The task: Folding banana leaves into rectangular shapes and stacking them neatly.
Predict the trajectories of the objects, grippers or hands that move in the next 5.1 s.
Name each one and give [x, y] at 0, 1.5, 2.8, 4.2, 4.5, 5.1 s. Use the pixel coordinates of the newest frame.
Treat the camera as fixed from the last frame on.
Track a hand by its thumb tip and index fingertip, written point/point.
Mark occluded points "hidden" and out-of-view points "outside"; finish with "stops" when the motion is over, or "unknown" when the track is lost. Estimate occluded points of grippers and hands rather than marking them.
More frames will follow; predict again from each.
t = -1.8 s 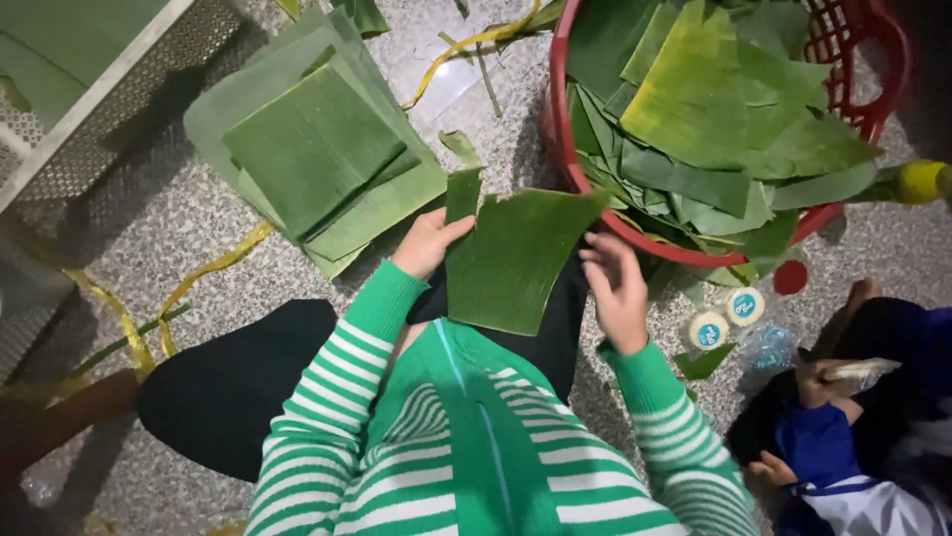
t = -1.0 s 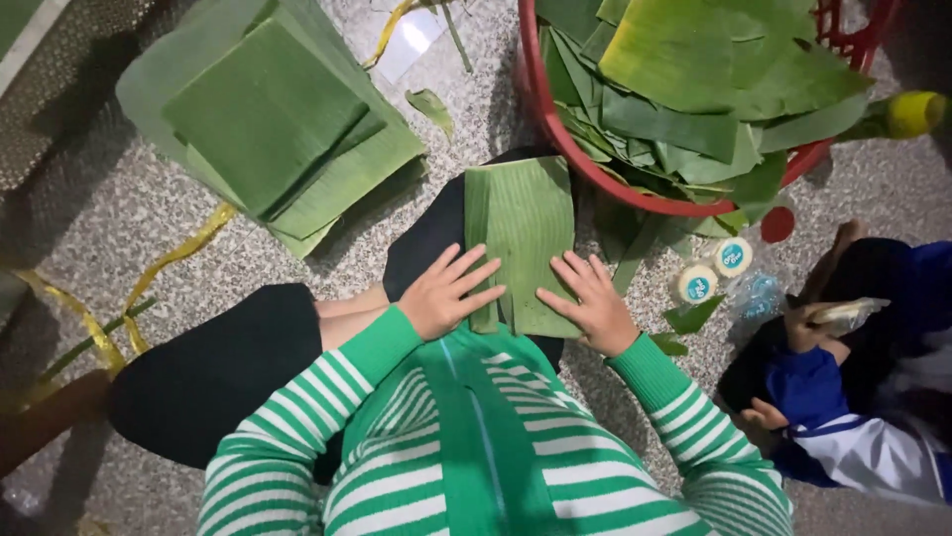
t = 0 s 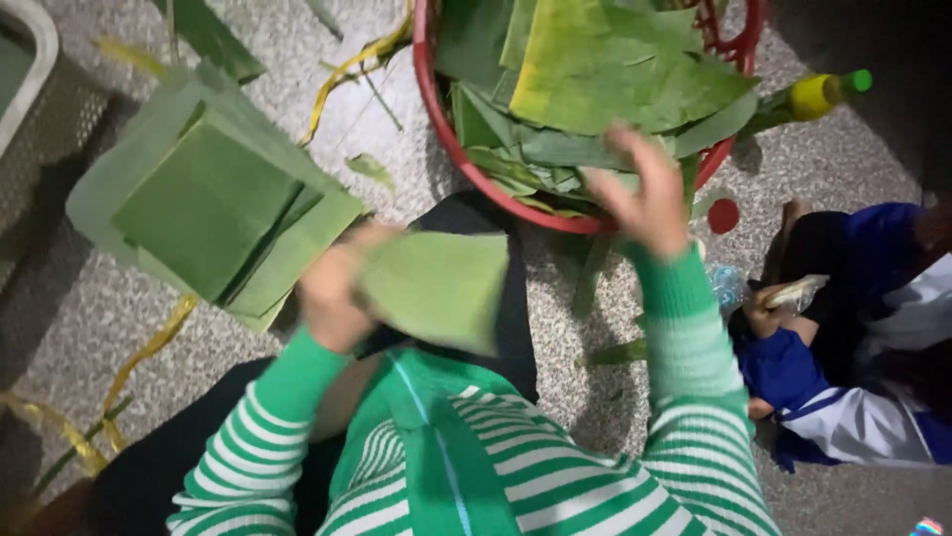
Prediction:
pale green folded banana leaf piece: [434, 290] [521, 95] [496, 93] stops
dark green rectangular banana leaf piece: hidden [593, 91] [548, 94] [255, 219] [241, 210] [228, 215]
left hand: [395, 259]/[399, 228] [503, 180]/[519, 143] [491, 248]/[482, 209] [191, 225]/[197, 217] [185, 177]/[168, 155] [308, 209]/[289, 177]
right hand: [573, 193]/[602, 134] [609, 130]/[609, 116] [609, 130]/[619, 109] [362, 188]/[358, 171] [326, 222]/[352, 219] [343, 190]/[369, 182]

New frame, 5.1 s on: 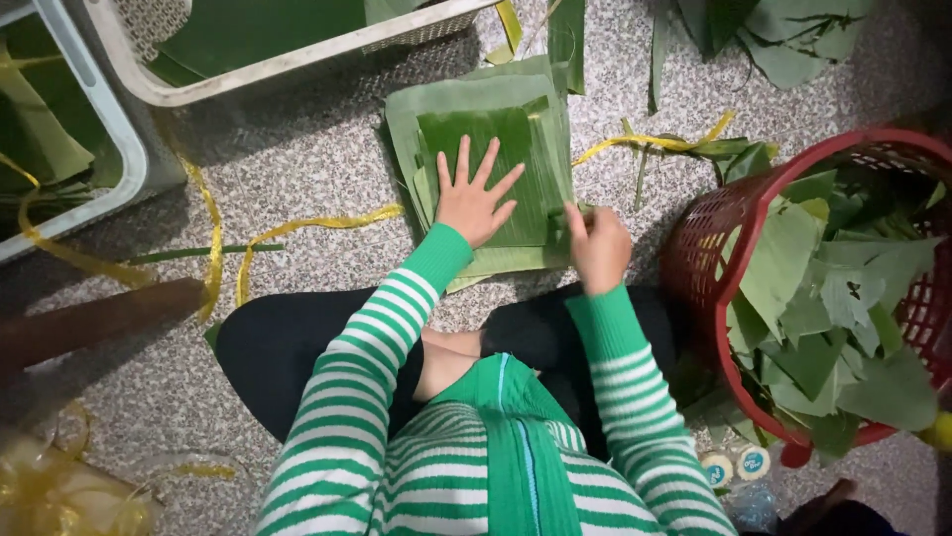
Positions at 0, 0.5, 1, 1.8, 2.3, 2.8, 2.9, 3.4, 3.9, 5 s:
dark green rectangular banana leaf piece: [485, 173] [433, 134] [433, 134] hidden hidden hidden hidden hidden hidden hidden
large pale ribbed banana leaf sheet: [399, 9] [399, 9] outside [404, 105] [469, 175] [467, 160] stops
large gray-green curled banana leaf: hidden [823, 175] [823, 175] [823, 175] [823, 175] [823, 175] [840, 149] [927, 213] [877, 313] [877, 313]
left hand: [515, 202]/[520, 167] [495, 204]/[503, 161] [519, 198]/[520, 163] [482, 178]/[503, 155] [505, 318]/[490, 292] [515, 206]/[512, 157] [512, 203]/[504, 154] [555, 197]/[542, 137] [607, 272]/[615, 239] [478, 201]/[478, 188]
right hand: [561, 213]/[580, 221] [485, 222]/[494, 219] outside [530, 128]/[523, 111] [556, 199]/[551, 183] [663, 217]/[659, 206] [788, 186]/[796, 192] outside outside [581, 198]/[565, 178]

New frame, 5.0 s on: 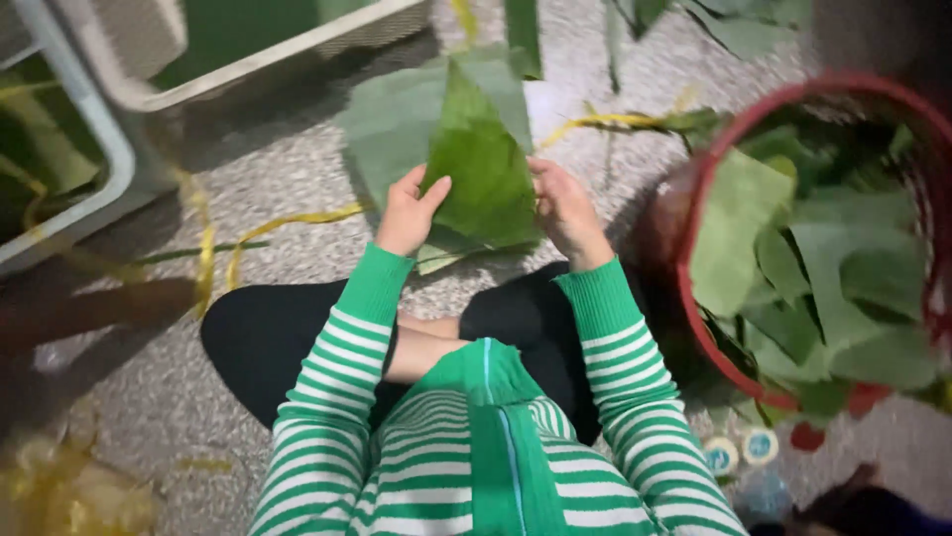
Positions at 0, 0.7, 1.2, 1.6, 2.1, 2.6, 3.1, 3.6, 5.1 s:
pale green folded banana leaf piece: [736, 223] [736, 223] [736, 223] [730, 216] [932, 218] [827, 285] stops
small green tapered banana leaf piece: [479, 167] [460, 171] [458, 163] [436, 149] stops
yellow-green banana leaf piece: hidden hidden hidden hidden [753, 216] [703, 219] [784, 266] [549, 315] [449, 161]
left hand: [448, 180]/[448, 169] [443, 155]/[443, 130] [484, 185]/[472, 142] [486, 190]/[466, 138] [546, 215]/[536, 142] [548, 263]/[553, 217] [625, 305]/[637, 237] [540, 307]/[555, 301] [432, 185]/[446, 164]
right hand: [548, 173]/[535, 157] [493, 186]/[509, 183] [505, 211]/[511, 215] [718, 218]/[777, 216] outside [764, 183]/[760, 152] [779, 267]/[788, 256] [567, 307]/[562, 264] [474, 175]/[490, 145]

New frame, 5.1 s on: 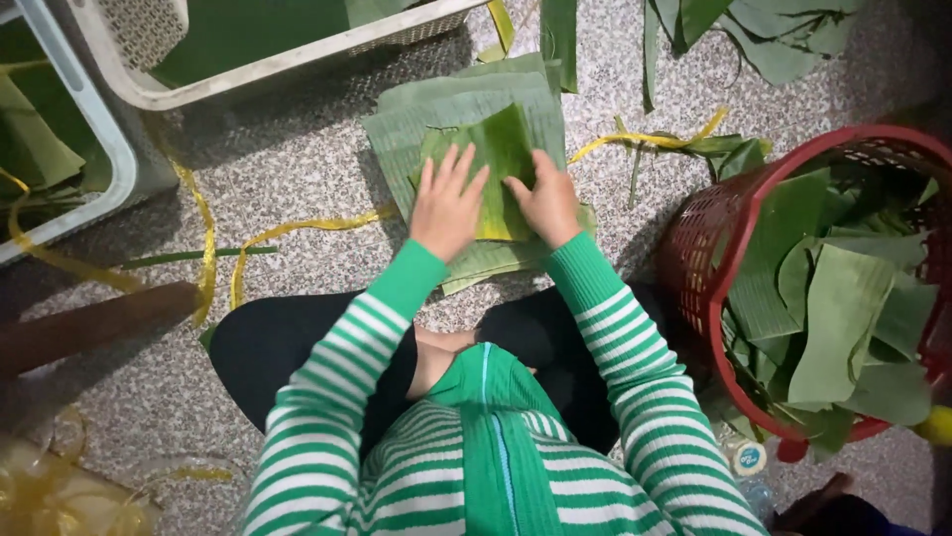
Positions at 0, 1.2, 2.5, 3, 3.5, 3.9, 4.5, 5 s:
yellow-green banana leaf piece: [491, 171] [514, 184] stops
green ribbed rectangular banana leaf piece: [773, 253] [837, 240] [641, 385] [637, 375] [650, 372] [655, 362] [636, 344] [654, 360]
left hand: [468, 194]/[485, 173] [522, 211]/[498, 156] [567, 400]/[596, 407] [558, 412]/[598, 404] [613, 417]/[598, 401] [611, 412]/[622, 381] [599, 448]/[608, 368] [614, 387]/[648, 374]
right hand: [510, 184]/[530, 154] [803, 324]/[807, 314] [634, 479]/[621, 423] [642, 413]/[648, 412] [630, 394]/[637, 388] [614, 389]/[628, 366] [595, 382]/[616, 350] [667, 403]/[687, 366]

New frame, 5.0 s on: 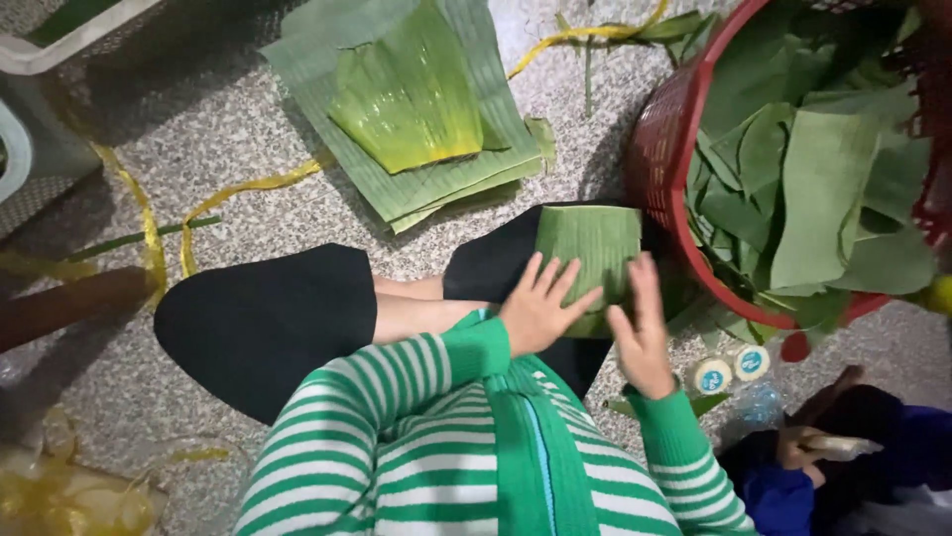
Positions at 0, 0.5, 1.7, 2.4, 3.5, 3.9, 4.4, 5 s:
green ribbed rectangular banana leaf piece: [589, 261] [469, 195] [480, 258] [423, 93] [420, 116] [420, 113] [422, 129] [397, 98]
left hand: [570, 305]/[598, 283] [456, 203]/[476, 234] [390, 231]/[398, 216] [401, 160]/[404, 158] [392, 156]/[351, 134] [415, 150]/[419, 100] [450, 157]/[438, 116] [449, 163]/[426, 113]
right hand: [616, 306]/[630, 265] [514, 239]/[508, 230] [496, 236]/[470, 220] [461, 95]/[472, 82] [462, 125]/[472, 87] [463, 127]/[455, 82] [452, 137]/[428, 96] [433, 140]/[433, 91]

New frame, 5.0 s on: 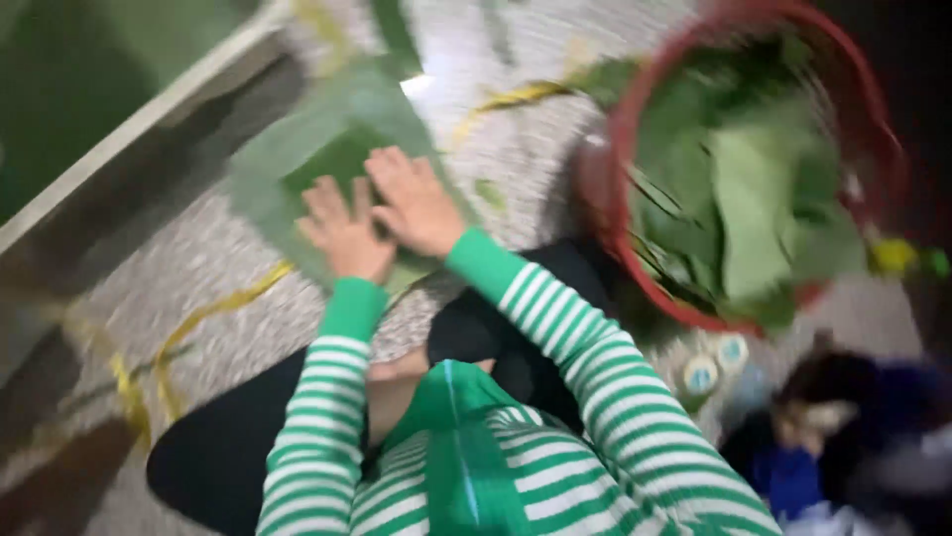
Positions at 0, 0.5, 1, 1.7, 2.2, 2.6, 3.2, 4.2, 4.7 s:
large pale ribbed banana leaf sheet: [335, 179] [328, 173] [330, 160] [329, 168] [329, 168] [319, 168] [321, 160] stops
left hand: [396, 226]/[364, 184] [383, 206]/[354, 168] [398, 218]/[380, 174] [401, 213]/[374, 170] [390, 208]/[371, 168] [377, 204]/[366, 167] [376, 204]/[355, 161] [352, 192]/[323, 158] [379, 208]/[360, 172]
right hand: [376, 212]/[367, 166] [411, 193]/[427, 188] [406, 196]/[418, 182] [777, 120]/[766, 123] [644, 132]/[645, 129] [409, 172]/[417, 162] [434, 171]/[431, 162] [568, 140]/[599, 140] [661, 134]/[699, 131]

